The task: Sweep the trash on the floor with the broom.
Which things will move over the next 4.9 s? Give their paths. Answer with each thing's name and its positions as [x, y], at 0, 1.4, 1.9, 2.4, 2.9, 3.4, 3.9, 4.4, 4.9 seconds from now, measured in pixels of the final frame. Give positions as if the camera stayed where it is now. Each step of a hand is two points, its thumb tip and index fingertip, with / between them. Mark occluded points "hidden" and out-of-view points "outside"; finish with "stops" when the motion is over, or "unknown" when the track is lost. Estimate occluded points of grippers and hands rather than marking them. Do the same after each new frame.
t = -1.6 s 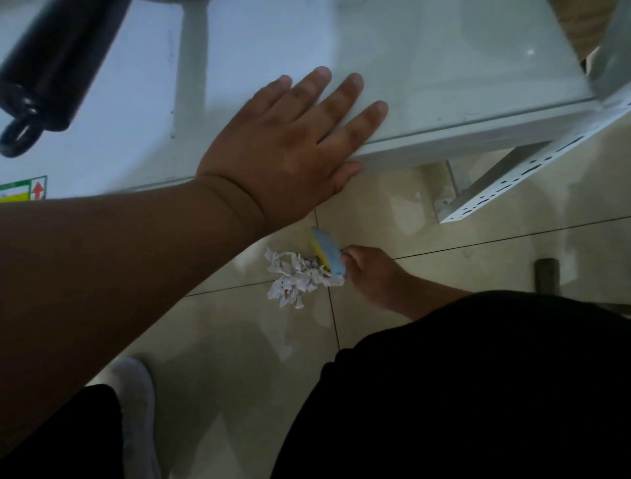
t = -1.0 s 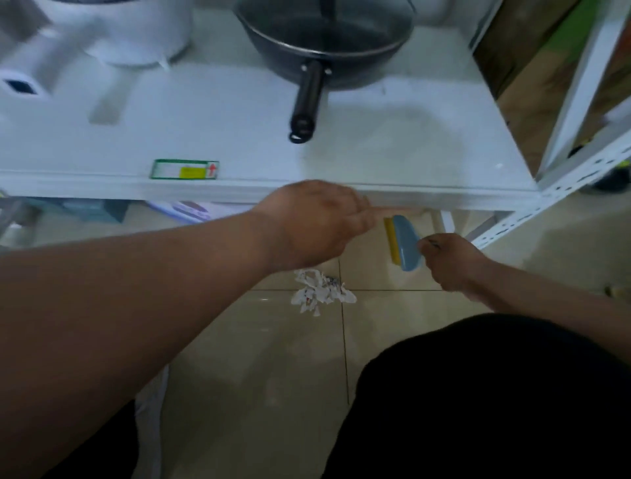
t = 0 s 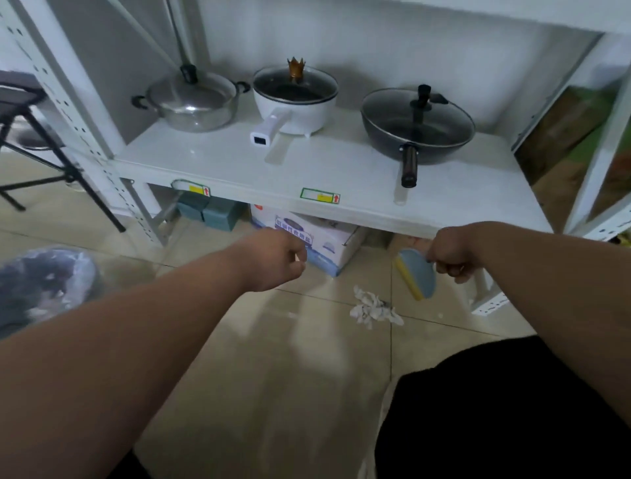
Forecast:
small blue hand broom with yellow bristles: [415, 273] [285, 309] [329, 273] [275, 302] [370, 306] [290, 328] [287, 289] [236, 311] [215, 272]
bunch of white paper scraps: [374, 308] [263, 309] [248, 309] [251, 308] [261, 310] [261, 309] [240, 312] [232, 325] [250, 338]
left hand: [303, 263]/[302, 263] [239, 313]/[240, 295] [224, 317]/[222, 301] [237, 325]/[239, 310] [248, 334]/[250, 315] [261, 341]/[264, 319] [214, 327]/[216, 303] [178, 348]/[179, 326] [170, 322]/[166, 294]
right hand: [433, 259]/[435, 269] [287, 314]/[291, 317] [329, 285]/[336, 285] [277, 311]/[281, 303] [363, 316]/[373, 317] [288, 344]/[291, 338] [282, 305]/[279, 277] [234, 315]/[241, 314] [216, 279]/[220, 279]

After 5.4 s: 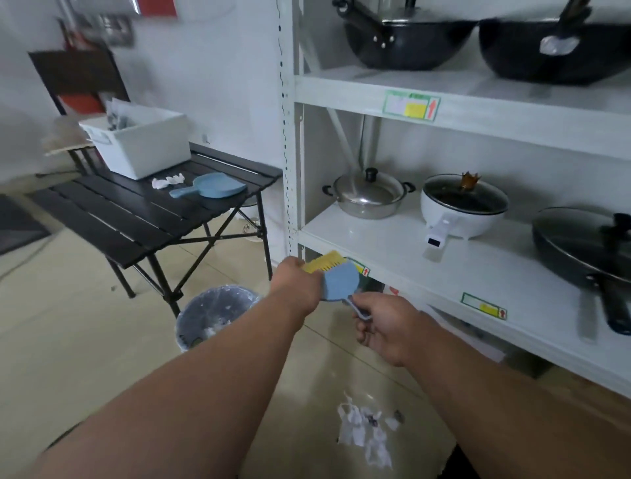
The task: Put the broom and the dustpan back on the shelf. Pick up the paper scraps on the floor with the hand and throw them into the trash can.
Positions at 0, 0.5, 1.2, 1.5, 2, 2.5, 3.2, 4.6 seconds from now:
small blue hand broom with yellow bristles: [335, 277] [359, 243] [393, 247] [397, 247] stops
bunch of white paper scraps: [365, 430] [365, 430] [365, 430] [365, 430] [365, 430] [361, 417] [350, 424] [214, 276]
left hand: [319, 270]/[307, 264] [351, 244]/[347, 240] [386, 242]/[380, 244] [388, 248]/[382, 242] [381, 319]/[377, 303] [345, 403]/[339, 385] [343, 426]/[344, 423] [202, 269]/[197, 267]
right hand: [350, 301]/[347, 305] [367, 257]/[363, 261] [389, 256]/[390, 254] [403, 263]/[408, 258] [389, 333]/[390, 320] [376, 435]/[384, 420] [353, 423]/[353, 422] [219, 275]/[221, 269]

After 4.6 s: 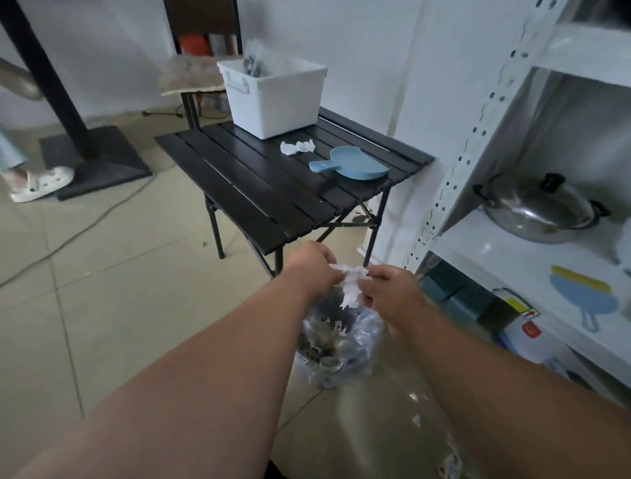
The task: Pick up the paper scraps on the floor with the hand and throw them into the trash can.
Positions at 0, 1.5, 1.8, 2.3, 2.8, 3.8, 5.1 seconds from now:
bunch of white paper scraps: [351, 283] [456, 466] [463, 469] [468, 448] [489, 399] [346, 276] hidden
left hand: [343, 274]/[335, 269] [437, 464]/[446, 408] [453, 469]/[450, 461] [469, 455]/[467, 451] [501, 405]/[496, 404] [344, 281]/[342, 279] [394, 290]/[379, 278]
right hand: [362, 286]/[363, 278] outside outside/[471, 467] [472, 452]/[476, 455] [504, 411]/[505, 413] [364, 285]/[367, 281] [396, 309]/[401, 282]

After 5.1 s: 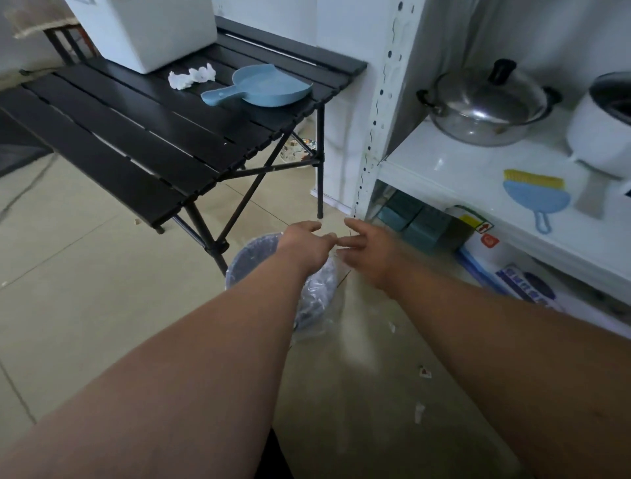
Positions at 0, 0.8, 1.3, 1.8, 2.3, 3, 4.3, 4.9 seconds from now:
bunch of white paper scraps: hidden [275, 278] [414, 372] [414, 343] [411, 282] [328, 215] [289, 283] [289, 283]
left hand: [337, 233]/[322, 223] [394, 357]/[399, 329] [395, 360]/[399, 361] [416, 347]/[416, 347] [422, 292]/[418, 291] [334, 228]/[337, 231] [310, 229]/[304, 214] [408, 299]/[407, 290]
right hand: [342, 254]/[347, 222] [419, 418]/[415, 362] [416, 367]/[420, 371] [424, 339]/[421, 341] [425, 286]/[426, 287] [345, 229]/[348, 219] [316, 227]/[312, 223] [436, 333]/[430, 317]

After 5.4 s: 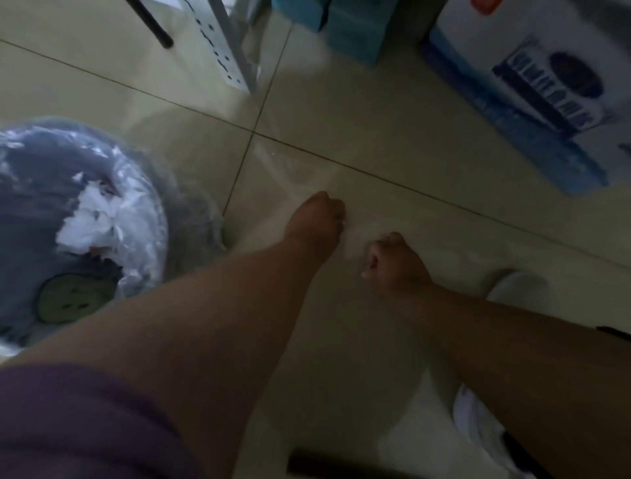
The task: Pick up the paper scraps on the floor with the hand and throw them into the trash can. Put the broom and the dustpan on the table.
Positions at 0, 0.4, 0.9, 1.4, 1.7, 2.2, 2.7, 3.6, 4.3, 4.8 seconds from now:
bunch of white paper scraps: [93, 219] [362, 229] [349, 224] [254, 242] hidden hidden hidden outside hidden hidden
left hand: [337, 225]/[338, 223] [347, 222]/[346, 224] [345, 222]/[340, 220] [255, 206]/[249, 189] unknown
right hand: [363, 276]/[373, 262] [363, 230]/[361, 229] [354, 226]/[350, 222] [272, 197]/[274, 199] unknown

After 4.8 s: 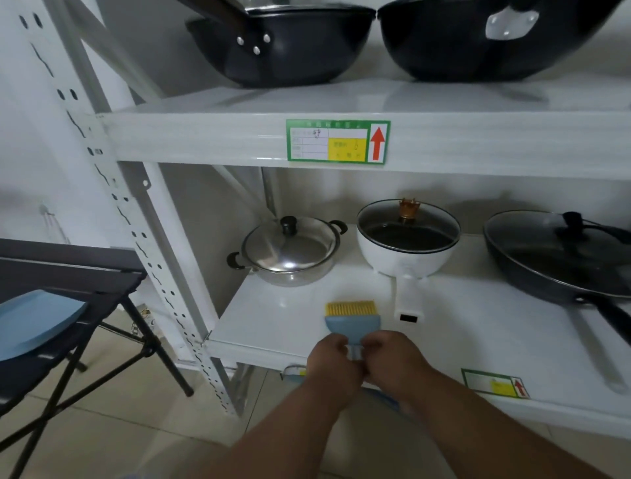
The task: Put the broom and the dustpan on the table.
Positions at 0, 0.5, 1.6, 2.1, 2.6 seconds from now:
small blue hand broom with yellow bristles: [353, 323] [355, 345] outside outside outside
left hand: [363, 371]/[352, 351] [345, 379]/[346, 369] outside outside outside
right hand: [365, 360]/[357, 354] [345, 386]/[353, 397] outside outside/[2, 333] outside/[10, 337]

